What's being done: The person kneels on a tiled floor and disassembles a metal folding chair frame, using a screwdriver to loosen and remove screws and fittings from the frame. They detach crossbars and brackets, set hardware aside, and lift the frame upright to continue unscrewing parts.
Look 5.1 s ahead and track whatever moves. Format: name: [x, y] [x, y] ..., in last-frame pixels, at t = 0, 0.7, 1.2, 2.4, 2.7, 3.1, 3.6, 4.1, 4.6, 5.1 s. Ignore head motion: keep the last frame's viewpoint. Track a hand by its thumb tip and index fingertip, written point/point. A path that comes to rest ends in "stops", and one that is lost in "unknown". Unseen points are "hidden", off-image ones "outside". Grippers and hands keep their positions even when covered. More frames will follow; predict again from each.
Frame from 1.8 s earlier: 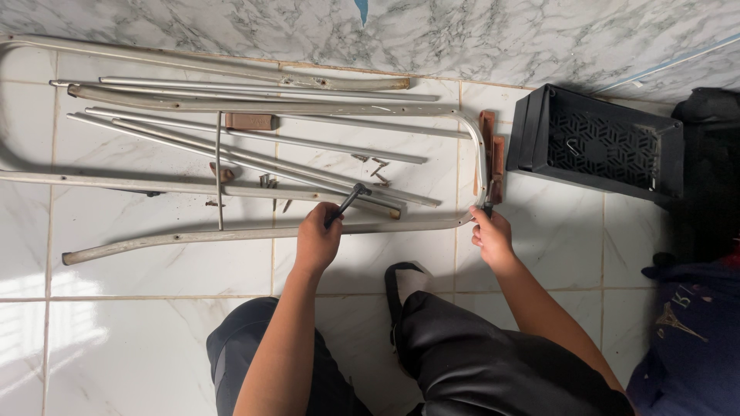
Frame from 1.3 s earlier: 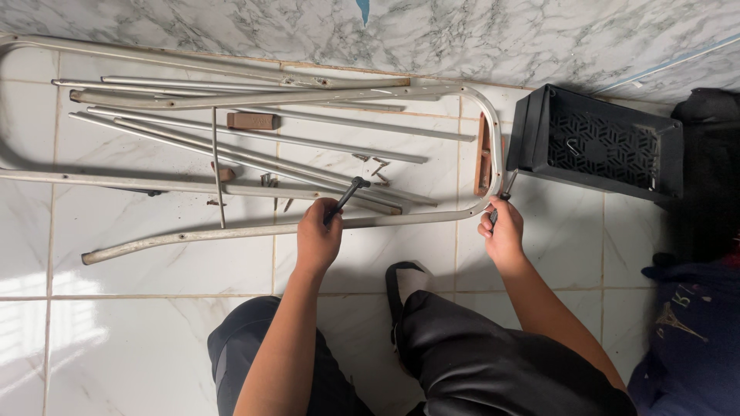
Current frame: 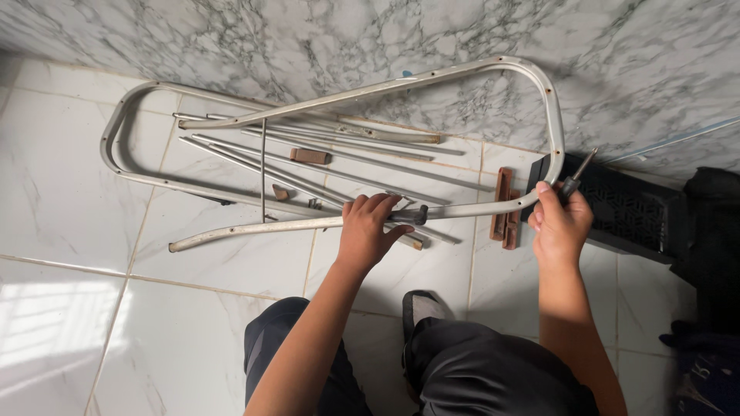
U-shaped metal chair frame with crossbar: [358, 91] [354, 64] [328, 21] outside outside outside outside outside outside outside
black L-shaped socket wrench: [401, 216] [401, 214] [385, 225] [414, 221] [412, 224] [398, 232] [348, 279] outside outside outside
black-handled screwdriver: [571, 184] [607, 154] [544, 159] [398, 16] [388, 11] [382, 11] [390, 10] [388, 9] [388, 6] outside
left hand: [412, 229]/[399, 196] [397, 200]/[394, 189] [385, 192]/[369, 180] [429, 184]/[402, 166] [428, 187]/[404, 171] [423, 201]/[400, 183] [377, 263]/[350, 206] [304, 0]/[313, 18] outside outside
right hand: [542, 183]/[549, 189] [591, 153]/[573, 166] [528, 162]/[515, 168] [363, 24]/[366, 20] [351, 21]/[356, 13] [351, 18]/[359, 36] [355, 17]/[359, 22] [353, 17]/[360, 30] [359, 10]/[357, 14] outside/[371, 3]

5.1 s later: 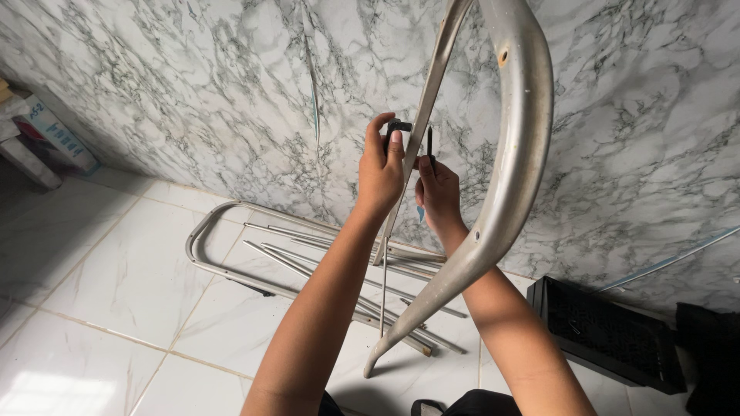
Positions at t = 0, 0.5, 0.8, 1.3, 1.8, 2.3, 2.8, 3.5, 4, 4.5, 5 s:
U-shaped metal chair frame with crossbar: [412, 153] [423, 150] [430, 148] [429, 140] [425, 141] [424, 141] [419, 141] [417, 141] [417, 141] [415, 140] [410, 142]
black L-shaped socket wrench: [388, 139] [396, 145] [400, 139] [406, 120] [405, 117] [406, 115] [403, 112] [400, 112] [397, 112] [397, 111] [392, 114]
black-handled screwdriver: [430, 158] [441, 154] [449, 154] [446, 154] [442, 154] [442, 154] [440, 153] [437, 152] stops
left hand: [396, 134]/[392, 121] [409, 137]/[406, 128] [413, 132]/[412, 121] [419, 113]/[420, 102] [419, 111]/[420, 103] [417, 110]/[420, 100] [408, 108]/[417, 100] [410, 109]/[412, 99] [402, 106]/[413, 98] [407, 110]/[407, 97] [411, 110]/[408, 106]
right hand: [425, 158]/[409, 166] [435, 154]/[425, 167] [443, 154]/[433, 161] [433, 155]/[432, 167] [430, 156]/[426, 165] [428, 157]/[424, 165] [424, 156]/[422, 162] [423, 155]/[421, 162] [425, 153]/[421, 160] [420, 155]/[417, 161] [416, 155]/[414, 163]

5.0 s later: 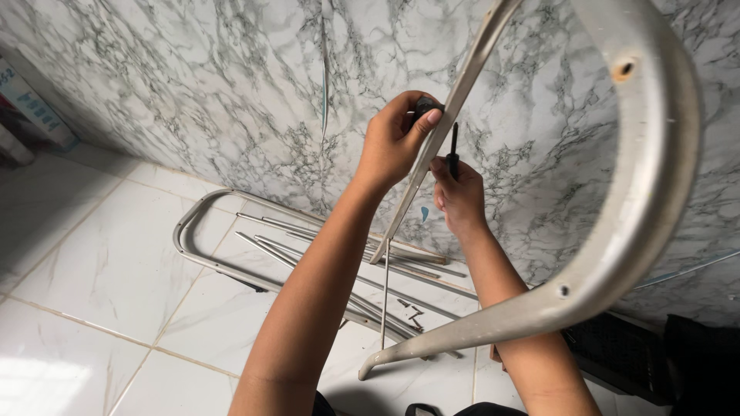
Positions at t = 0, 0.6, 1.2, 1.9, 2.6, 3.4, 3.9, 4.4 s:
U-shaped metal chair frame with crossbar: [431, 147] [422, 143] [416, 142] [413, 142] [414, 140] [406, 144] [416, 135] [501, 157]
black L-shaped socket wrench: [416, 116] [400, 138] [399, 135] [391, 136] [391, 134] [389, 138] [340, 187] [290, 237]
black-handled screwdriver: [453, 158] [445, 155] [438, 152] [470, 90] [463, 94] [425, 129] [435, 123] [534, 132]
left hand: [439, 112]/[435, 108] [421, 108]/[421, 101] [417, 103]/[416, 96] [401, 103]/[403, 97] [401, 103]/[404, 97] [399, 108]/[400, 99] [357, 179]/[361, 175] [267, 210]/[283, 195]
right hand: [436, 161]/[432, 168] [436, 157]/[427, 164] [419, 156]/[416, 158] [446, 107]/[443, 105] [432, 105]/[429, 100] [405, 140]/[406, 131] [414, 136]/[413, 140] [510, 129]/[516, 143]

